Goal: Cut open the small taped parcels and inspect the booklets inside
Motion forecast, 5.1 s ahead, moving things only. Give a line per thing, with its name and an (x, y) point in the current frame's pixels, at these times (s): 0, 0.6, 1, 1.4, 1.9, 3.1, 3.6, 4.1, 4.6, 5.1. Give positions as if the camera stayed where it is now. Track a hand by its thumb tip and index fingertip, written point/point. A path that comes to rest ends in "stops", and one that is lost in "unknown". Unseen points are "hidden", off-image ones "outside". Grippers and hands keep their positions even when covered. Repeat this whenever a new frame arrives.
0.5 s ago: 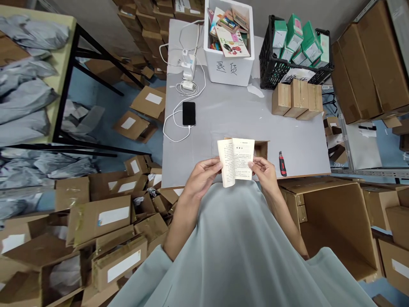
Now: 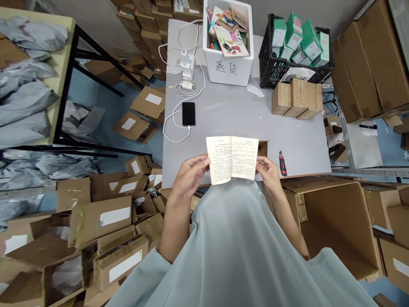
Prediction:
small peach-covered booklet: (233, 159) (237, 162) (236, 160) (240, 161) (239, 161) (238, 160) (236, 162) (237, 161) (235, 162) (241, 163)
left hand: (213, 159)/(212, 163) (228, 164)/(227, 167) (221, 160)/(219, 163) (242, 166)/(235, 165) (229, 158)/(226, 155) (221, 161)/(218, 159) (230, 164)/(228, 161) (220, 160)/(220, 157) (221, 161)/(220, 158) (237, 165)/(235, 162)
right hand: (251, 162)/(251, 161) (247, 164)/(247, 163) (253, 163)/(254, 162) (237, 170)/(235, 169) (248, 166)/(252, 160) (255, 164)/(245, 164) (243, 168)/(234, 161) (254, 161)/(246, 156) (248, 162)/(240, 158) (238, 172)/(234, 161)

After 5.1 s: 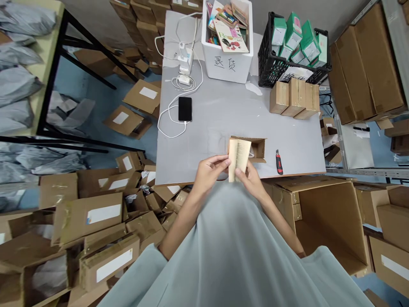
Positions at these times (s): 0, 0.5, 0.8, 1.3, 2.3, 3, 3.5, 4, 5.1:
small peach-covered booklet: (238, 159) (243, 155) (240, 153) (239, 150) (247, 147) (255, 151) (254, 158) (251, 150) (247, 152)
left hand: (234, 160)/(233, 158) (234, 160)/(232, 160) (236, 158)/(232, 157) (238, 166)/(238, 161) (259, 158)/(257, 152) (257, 148)/(253, 148) (260, 151)/(257, 152) (257, 144)/(254, 148) (258, 146)/(251, 147)
right hand: (235, 168)/(232, 158) (247, 156)/(245, 158) (246, 154)/(243, 150) (236, 158)/(236, 153) (257, 149)/(254, 148) (271, 148)/(263, 149) (275, 152)/(268, 150) (274, 148)/(265, 153) (265, 156)/(261, 157)

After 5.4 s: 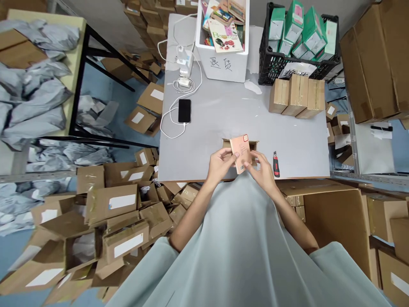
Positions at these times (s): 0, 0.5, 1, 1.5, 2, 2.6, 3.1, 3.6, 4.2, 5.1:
small peach-covered booklet: (241, 153) (243, 155) (239, 127) (227, 28) (230, 30) stops
small opened cardboard box with plastic wrap: (240, 148) (240, 148) (240, 148) (240, 148) (240, 148) (240, 151) (248, 154) (249, 152) (247, 146) (248, 153)
left hand: (241, 153)/(237, 151) (240, 149)/(236, 144) (226, 126)/(229, 120) (209, 29)/(210, 25) (214, 129)/(213, 131) (229, 158)/(225, 150) (230, 154)/(230, 153) (229, 153)/(228, 154) (227, 146)/(226, 145) (230, 152)/(230, 152)
right hand: (244, 163)/(247, 152) (248, 156)/(245, 153) (242, 118)/(244, 117) (228, 34)/(231, 42) (261, 129)/(262, 133) (253, 156)/(253, 155) (264, 156)/(264, 161) (267, 157)/(269, 161) (272, 146)/(265, 149) (260, 155)/(259, 155)

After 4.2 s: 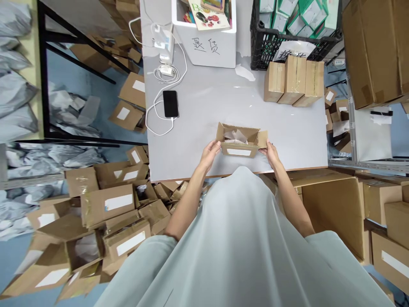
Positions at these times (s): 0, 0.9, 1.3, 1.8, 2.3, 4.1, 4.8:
small opened cardboard box with plastic wrap: (241, 141) (242, 148) (242, 147) (243, 142) (244, 138) (251, 148) (214, 169)
left hand: (220, 141)/(219, 139) (225, 146)/(224, 147) (227, 157)/(227, 158) (227, 144)/(224, 144) (226, 138)/(225, 139) (229, 151)/(226, 147) (207, 171)/(201, 164)
right hand: (268, 138)/(261, 142) (256, 148)/(255, 148) (252, 163)/(253, 155) (259, 143)/(259, 147) (260, 138)/(260, 143) unknown

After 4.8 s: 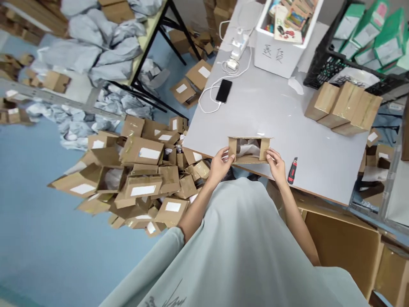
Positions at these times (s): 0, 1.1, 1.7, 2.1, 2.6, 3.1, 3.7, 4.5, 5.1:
small opened cardboard box with plastic wrap: (249, 150) (135, 161) hidden hidden hidden hidden hidden hidden hidden
small taped parcel with white label: (362, 114) (362, 114) (362, 114) (362, 114) (362, 114) (362, 114) (362, 114) (356, 118) (302, 144)
left hand: (233, 155)/(229, 148) (130, 178)/(126, 173) (239, 158)/(244, 153) (293, 200)/(302, 199) (313, 222)/(327, 229) (290, 176)/(304, 175) (314, 141)/(323, 139) (334, 129)/(341, 123) (269, 132)/(267, 132)
right hand: (267, 155)/(264, 152) (155, 165)/(162, 163) (273, 210)/(271, 209) (304, 248)/(298, 244) (318, 238)/(310, 237) (322, 193)/(318, 191) (337, 149)/(335, 151) (336, 128)/(351, 127) (293, 166)/(312, 156)

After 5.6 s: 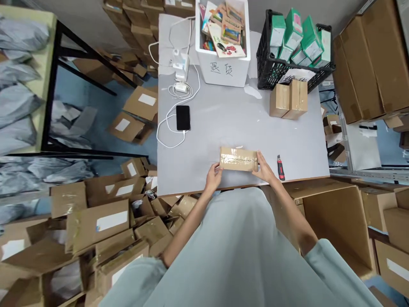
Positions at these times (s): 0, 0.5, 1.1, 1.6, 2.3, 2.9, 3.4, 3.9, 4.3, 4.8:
left hand: (221, 166)/(220, 163) (222, 171)/(221, 160) (228, 167)/(225, 161) (222, 170)/(222, 166) (227, 165)/(226, 162) (224, 163)/(224, 161) (230, 172)/(227, 163) (227, 165)/(226, 161) (224, 168)/(225, 166) (226, 161)/(224, 159)
right hand: (252, 172)/(255, 151) (254, 173)/(254, 161) (259, 159)/(258, 158) (263, 165)/(260, 163) (264, 159)/(263, 159) (265, 159)/(263, 157) (260, 168)/(257, 162) (259, 163)/(257, 158) (261, 166)/(257, 164) (261, 158)/(260, 160)

